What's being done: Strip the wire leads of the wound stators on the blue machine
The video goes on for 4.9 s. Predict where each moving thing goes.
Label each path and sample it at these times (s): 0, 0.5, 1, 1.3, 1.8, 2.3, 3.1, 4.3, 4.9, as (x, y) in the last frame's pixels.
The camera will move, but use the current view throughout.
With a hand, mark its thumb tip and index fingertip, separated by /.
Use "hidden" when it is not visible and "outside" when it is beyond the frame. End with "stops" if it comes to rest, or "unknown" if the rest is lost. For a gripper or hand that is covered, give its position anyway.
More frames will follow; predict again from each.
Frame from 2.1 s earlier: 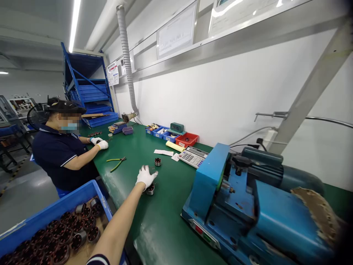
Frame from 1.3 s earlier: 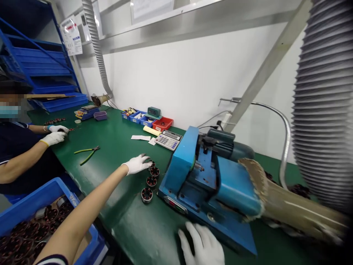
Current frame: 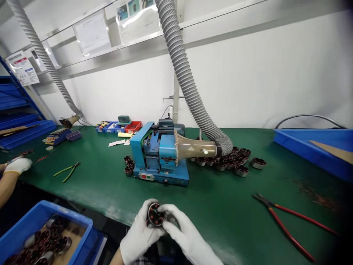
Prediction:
copper-wound stator: (156, 215) (170, 193) (169, 168) (169, 164) (168, 166) (168, 164) (171, 193) (169, 167) (170, 168)
left hand: (162, 230)/(158, 204) (171, 204)/(171, 188) (174, 173)/(170, 166) (175, 169)/(171, 163) (172, 172)/(169, 165) (171, 169)/(170, 163) (178, 215)/(176, 190) (172, 174)/(170, 166) (175, 176)/(172, 168)
right hand: (164, 220)/(158, 211) (174, 177)/(175, 176) (168, 171)/(169, 168) (168, 165)/(169, 163) (167, 170)/(169, 167) (167, 164)/(167, 164) (180, 179)/(180, 186) (172, 168)/(168, 167) (173, 169)/(170, 169)

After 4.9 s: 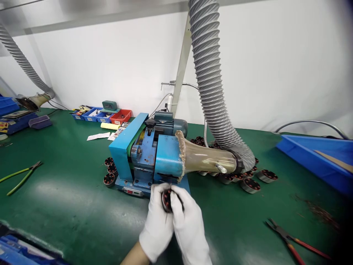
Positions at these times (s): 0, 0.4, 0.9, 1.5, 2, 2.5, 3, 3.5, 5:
copper-wound stator: (169, 200) (172, 238) (168, 222) (171, 190) (145, 224) (62, 180) (42, 147) stops
copper-wound stator: (109, 180) (109, 180) (109, 180) (109, 180) (109, 180) (109, 180) (108, 190) (141, 238) (168, 195)
left hand: (174, 205)/(170, 190) (170, 243)/(171, 214) (174, 228)/(165, 202) (178, 194)/(169, 180) (145, 235)/(151, 207) (74, 189)/(70, 179) (107, 201)/(110, 195) (123, 253)/(119, 213) (172, 195)/(168, 182)
right hand: (173, 196)/(166, 192) (172, 225)/(167, 213) (179, 214)/(178, 200) (165, 188)/(166, 180) (166, 234)/(164, 210) unknown

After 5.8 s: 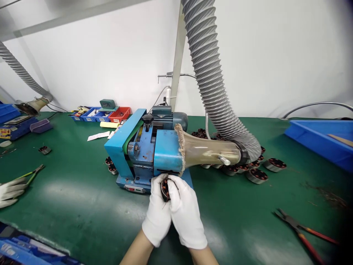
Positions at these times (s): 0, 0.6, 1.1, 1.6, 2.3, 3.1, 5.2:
copper-wound stator: (167, 189) (170, 238) (173, 239) (168, 189) (168, 222) outside (36, 148)
left hand: (172, 191)/(167, 177) (180, 244)/(172, 211) (178, 239)/(169, 209) (175, 191)/(168, 178) (176, 228)/(164, 195) outside/(180, 236) (101, 174)/(98, 164)
right hand: (172, 184)/(166, 180) (185, 206)/(188, 226) (187, 191)/(185, 189) (171, 183)/(166, 179) (176, 215)/(169, 204) (197, 205)/(191, 203) unknown

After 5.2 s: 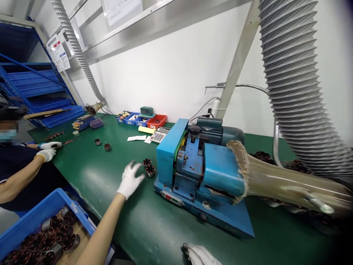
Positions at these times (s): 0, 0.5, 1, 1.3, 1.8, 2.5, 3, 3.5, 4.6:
copper-wound stator: (150, 171) (162, 235) outside outside (230, 255) (221, 212) (220, 213) outside (220, 213)
left hand: (140, 173)/(139, 163) (150, 243)/(162, 233) outside/(180, 239) outside/(228, 260) (226, 259)/(222, 228) (223, 220)/(218, 201) (226, 217)/(220, 199) outside/(231, 245) (226, 214)/(221, 200)

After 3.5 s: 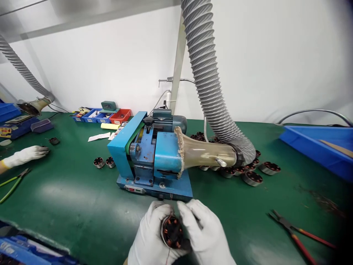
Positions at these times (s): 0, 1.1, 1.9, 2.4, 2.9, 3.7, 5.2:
copper-wound stator: (172, 231) (167, 189) (169, 189) (161, 220) (175, 243) (167, 187) (52, 147)
copper-wound stator: (99, 163) (99, 163) (99, 163) (99, 163) (99, 163) (99, 163) (89, 164)
left hand: (182, 242)/(173, 211) (172, 188)/(169, 178) (173, 193)/(170, 182) (172, 233)/(159, 196) unknown
right hand: (180, 206)/(184, 223) (170, 181)/(165, 178) (173, 186)/(167, 182) (191, 206)/(174, 202) (174, 209)/(171, 205) (170, 181)/(165, 178) unknown

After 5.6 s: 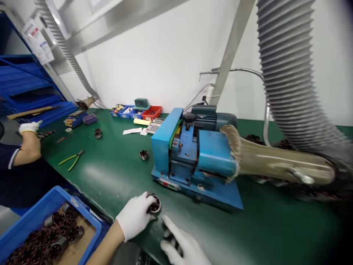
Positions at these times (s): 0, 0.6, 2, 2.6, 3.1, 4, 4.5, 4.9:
copper-wound stator: (154, 205) (180, 232) (217, 193) (215, 193) (222, 236) (214, 196) (217, 202) (222, 240)
left hand: (150, 214)/(155, 206) (179, 249)/(175, 211) (223, 194)/(216, 182) (222, 195)/(215, 181) (229, 249)/(219, 206) (217, 200)/(213, 184) (219, 208)/(215, 190) (230, 257)/(224, 216)
right hand: (170, 240)/(163, 219) (180, 242)/(177, 238) (224, 187)/(212, 183) (223, 186)/(211, 182) (237, 218)/(221, 206) (216, 189)/(210, 183) (221, 198)/(213, 191) (265, 231)/(237, 211)

